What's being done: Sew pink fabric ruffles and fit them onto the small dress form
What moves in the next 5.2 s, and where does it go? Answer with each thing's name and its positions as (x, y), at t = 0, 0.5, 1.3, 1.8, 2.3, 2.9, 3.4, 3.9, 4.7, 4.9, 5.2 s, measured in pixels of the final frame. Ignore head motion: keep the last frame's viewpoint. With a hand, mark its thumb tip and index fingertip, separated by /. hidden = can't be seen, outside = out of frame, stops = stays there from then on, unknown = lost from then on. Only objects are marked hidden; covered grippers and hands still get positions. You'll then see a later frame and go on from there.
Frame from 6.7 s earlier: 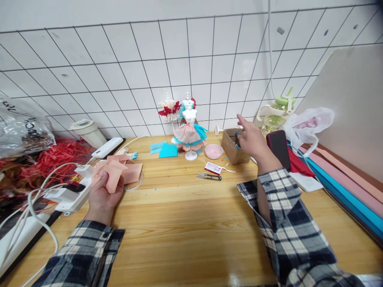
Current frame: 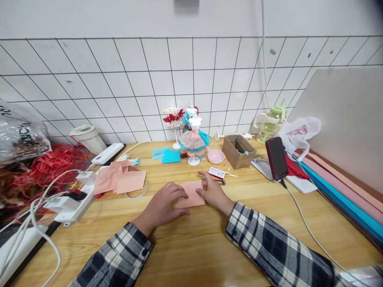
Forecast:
single pink fabric piece: (191, 194) (193, 192) (193, 193) (192, 192) (195, 192) (194, 192) (193, 193) (195, 194) (183, 188) (183, 188) (184, 184)
left hand: (188, 210)/(188, 199) (188, 204)/(189, 203) (186, 197)/(188, 191) (184, 192)/(186, 178) (192, 198)/(192, 197) (193, 196)/(193, 193) (187, 192)/(190, 187) (185, 192)/(185, 193) (186, 185)/(185, 189) (183, 184)/(183, 185) (188, 189)/(188, 187)
right hand: (198, 191)/(198, 174) (219, 171)/(216, 174) (200, 194)/(195, 189) (201, 187)/(201, 173) (201, 188)/(200, 174) (197, 193)/(197, 194) (199, 191)/(197, 191) (202, 190)/(201, 186) (192, 191)/(191, 191) (193, 190)/(193, 191) (194, 187)/(193, 188)

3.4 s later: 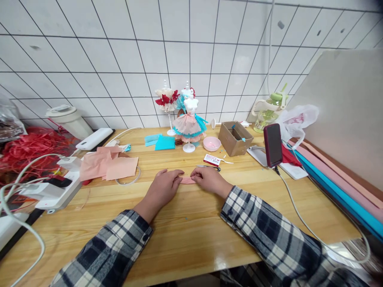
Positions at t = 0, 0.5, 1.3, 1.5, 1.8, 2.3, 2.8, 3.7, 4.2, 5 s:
single pink fabric piece: (187, 180) (189, 181) (176, 175) (176, 175) (177, 171) (177, 172) (161, 171) (173, 176) (172, 175) (167, 171)
black thread snips: (211, 167) (211, 167) (211, 167) (211, 167) (211, 167) (211, 167) (204, 166) (190, 164) (194, 167) (182, 176)
left hand: (180, 179)/(184, 174) (178, 179)/(179, 180) (179, 171)/(179, 176) (176, 170)/(177, 172) (181, 175)/(182, 174) (186, 179)/(185, 175) (169, 171)/(169, 171) (179, 176)/(179, 179) (181, 179)/(182, 178) (177, 177)/(176, 175)
right hand: (193, 178)/(191, 178) (196, 177)/(195, 173) (185, 178)/(185, 178) (186, 177)/(186, 178) (187, 174)/(187, 175) (186, 176)/(187, 178) (205, 171)/(203, 164) (182, 183)/(184, 179) (186, 177)/(187, 177) (185, 179)/(186, 192)

